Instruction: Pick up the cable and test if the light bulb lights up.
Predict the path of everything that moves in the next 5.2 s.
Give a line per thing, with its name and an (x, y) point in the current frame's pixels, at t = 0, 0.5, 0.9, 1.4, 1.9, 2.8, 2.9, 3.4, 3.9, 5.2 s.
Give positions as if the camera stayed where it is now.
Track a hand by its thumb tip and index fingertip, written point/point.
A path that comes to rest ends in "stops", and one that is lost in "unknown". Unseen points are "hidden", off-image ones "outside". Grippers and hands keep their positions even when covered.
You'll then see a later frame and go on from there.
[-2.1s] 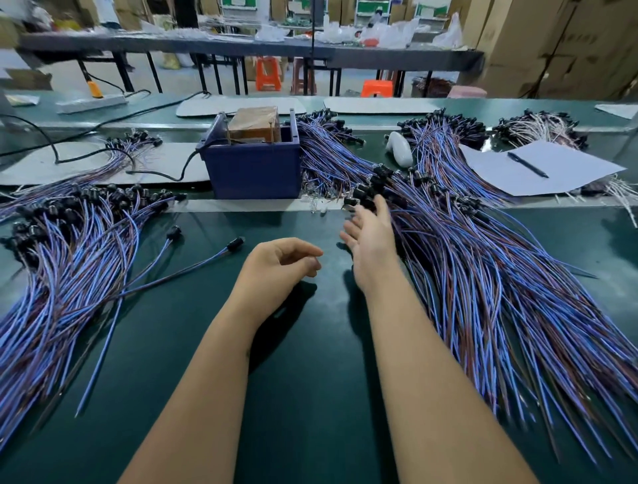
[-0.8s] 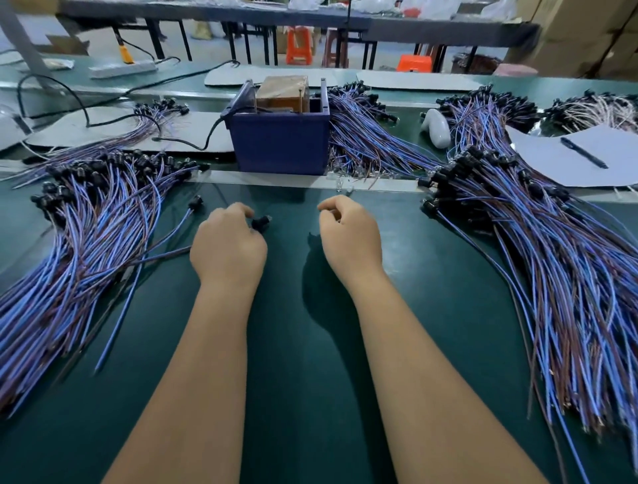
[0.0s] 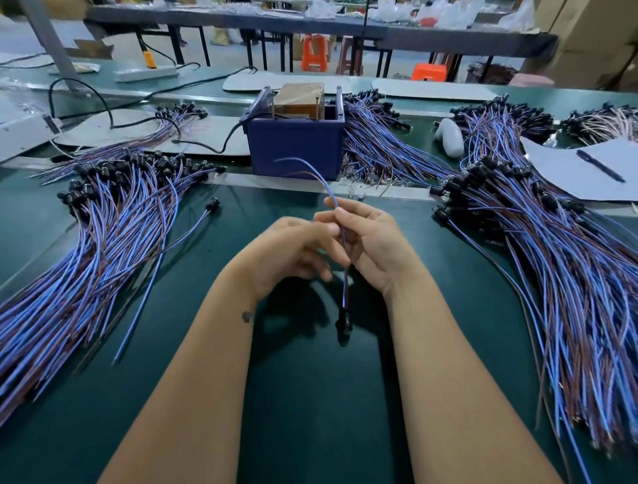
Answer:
blue and brown bulb cable: (341, 228) (318, 241) (317, 238) (299, 238) (291, 236) (287, 232) (286, 232) (283, 234) (284, 232) (265, 251)
left hand: (343, 232)/(340, 261) (310, 207)/(312, 202) (308, 210)/(315, 206) (291, 207)/(303, 198) (279, 208)/(291, 201) (268, 210)/(278, 203) (268, 211)/(276, 203) (260, 209)/(267, 203) (262, 204)/(269, 200) (245, 200)/(263, 189)
right hand: (334, 212)/(325, 204) (309, 234)/(304, 228) (307, 226)/(305, 223) (320, 216)/(311, 203) (320, 216)/(309, 202) (319, 218)/(305, 205) (319, 218)/(306, 206) (319, 218)/(305, 207) (319, 220)/(303, 208) (351, 199)/(343, 194)

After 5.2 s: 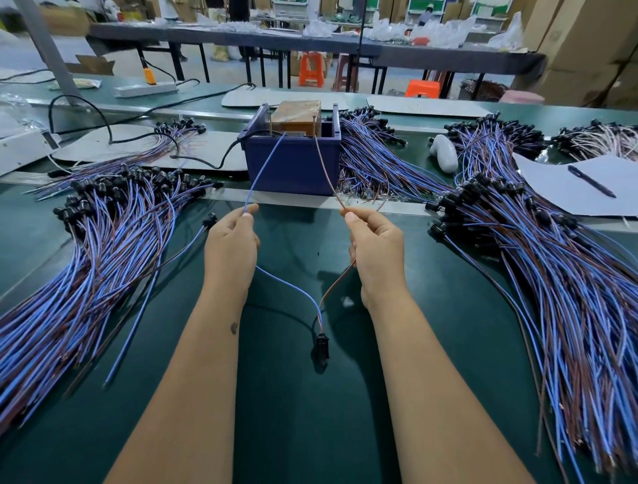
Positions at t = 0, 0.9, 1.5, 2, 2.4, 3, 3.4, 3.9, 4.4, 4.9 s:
blue and brown bulb cable: (261, 269) (266, 258) (261, 246) (262, 248) (264, 247) (265, 253) (267, 248) (267, 253) stops
left hand: (242, 217)/(261, 205) (247, 210)/(265, 198) (237, 206)/(253, 196) (234, 207)/(248, 194) (245, 203)/(256, 188) (258, 206)/(275, 191) (250, 205)/(258, 188) (257, 209)/(267, 192) (263, 208)/(277, 198) (266, 211)/(281, 200)
right hand: (348, 216)/(340, 211) (345, 218)/(335, 213) (341, 217)/(331, 213) stops

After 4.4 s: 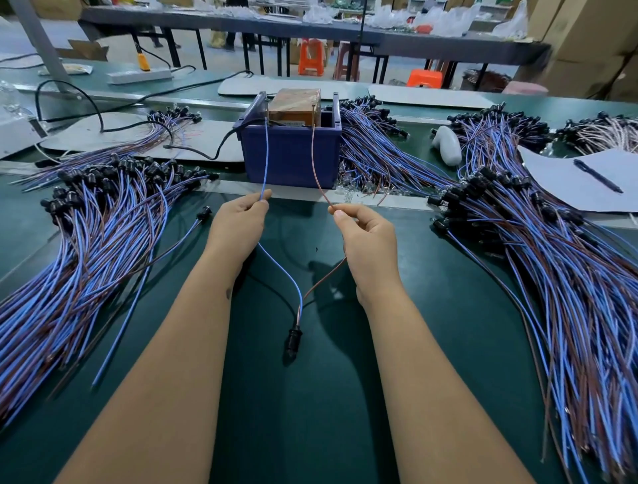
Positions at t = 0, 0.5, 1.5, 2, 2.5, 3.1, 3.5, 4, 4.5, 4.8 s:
blue and brown bulb cable: (261, 247) (262, 253) (262, 252) (262, 252) (296, 247) (310, 221) (358, 256) hidden hidden hidden
blue and brown bulb cable: (144, 285) (144, 285) (144, 285) (144, 285) (144, 285) (144, 285) (144, 285) (144, 285) (141, 289) (141, 272)
left hand: (260, 201)/(274, 191) (262, 205)/(278, 193) (262, 204)/(278, 193) (260, 203)/(276, 192) (295, 203)/(305, 201) (298, 221)/(294, 222) (360, 287)/(356, 286) (428, 302)/(455, 303) (239, 242)/(229, 215) (209, 237)/(204, 224)
right hand: (338, 213)/(327, 209) (337, 213)/(326, 209) (336, 214)/(324, 212) (337, 213)/(325, 210) (301, 220)/(290, 219) (356, 196)/(336, 202) (361, 216)/(348, 224) (512, 236)/(525, 227) (304, 239)/(308, 226) (310, 236)/(304, 234)

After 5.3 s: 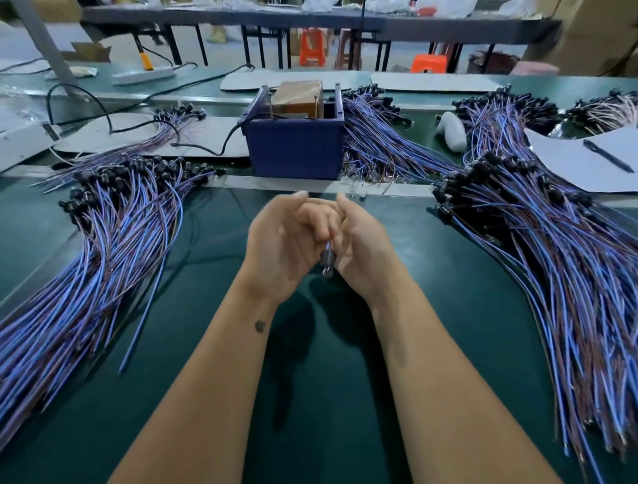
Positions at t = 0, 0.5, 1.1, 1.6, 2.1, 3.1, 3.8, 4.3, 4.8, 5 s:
blue and brown bulb cable: (327, 237) (337, 227) (328, 237) (281, 244) (278, 242) (279, 236) (314, 197) (431, 281) hidden hidden
left hand: (314, 198)/(331, 242) (298, 218)/(306, 247) (305, 206)/(310, 211) (272, 207)/(287, 211) (268, 197)/(281, 197) (269, 195)/(279, 193) (292, 197)/(294, 196) (363, 265)/(381, 262) (313, 228)/(325, 223) (229, 232)/(220, 216)
right hand: (334, 196)/(304, 210) (330, 210)/(326, 201) (321, 218)/(318, 224) (363, 201)/(355, 202) (360, 207)/(356, 209) (337, 201)/(332, 205) (338, 188)/(325, 183) (407, 201)/(391, 216) (418, 213)/(427, 199) (316, 231)/(312, 223)

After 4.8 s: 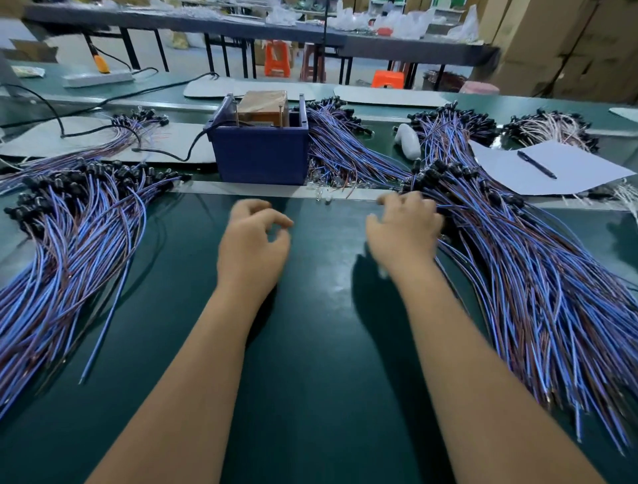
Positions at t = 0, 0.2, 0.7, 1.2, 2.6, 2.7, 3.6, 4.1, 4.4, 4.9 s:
blue and brown bulb cable: hidden hidden (152, 280) (186, 249) (279, 236) (281, 230) (280, 224) (305, 247) stops
left hand: (280, 230)/(291, 225) (196, 236)/(186, 221) (190, 228)/(171, 200) (254, 221)/(266, 201) (285, 238)/(285, 213) (288, 237)/(287, 213) (284, 236)/(280, 226) (246, 212)/(260, 212) (231, 204)/(249, 210) (231, 205)/(246, 205)
right hand: (377, 215)/(385, 202) (283, 233)/(279, 226) (280, 233)/(269, 232) (285, 220)/(278, 215) (279, 222)/(274, 229) (281, 219)/(276, 228) (279, 228)/(277, 235) (307, 212)/(303, 221) (314, 212)/(307, 222) (307, 215)/(301, 224)

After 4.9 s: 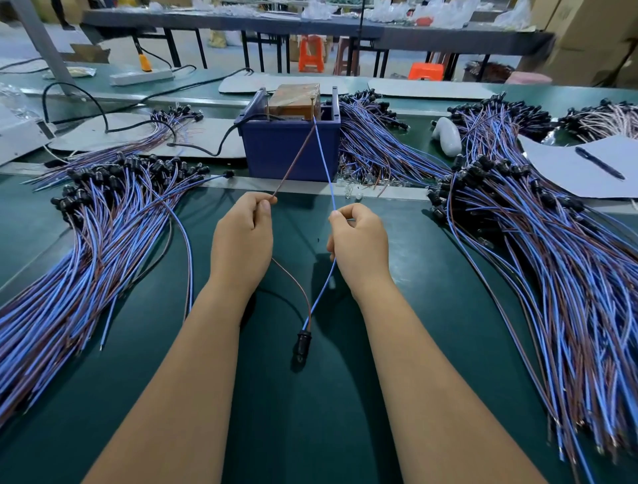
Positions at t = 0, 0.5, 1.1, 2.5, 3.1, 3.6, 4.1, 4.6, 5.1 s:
blue and brown bulb cable: (334, 245) (333, 243) (331, 240) (312, 237) (314, 202) (404, 267) (540, 298) (495, 279) (495, 279)
blue and brown bulb cable: (181, 225) (181, 225) (181, 225) (181, 225) (181, 225) (181, 225) (181, 225) (175, 233) (237, 212)
left hand: (259, 201)/(274, 201) (233, 192)/(251, 189) (230, 192)/(248, 187) (309, 208)/(321, 210) (297, 201)/(298, 203) (410, 250)/(418, 244) (414, 251)/(427, 247) (217, 240)/(216, 229) (233, 236)/(254, 216)
right hand: (337, 213)/(330, 223) (335, 213)/(330, 224) (331, 214)/(327, 226) (309, 217)/(302, 226) (335, 199)/(321, 193) (407, 188)/(396, 203) (445, 216)/(455, 199) (352, 225)/(333, 221) (340, 227)/(321, 222)

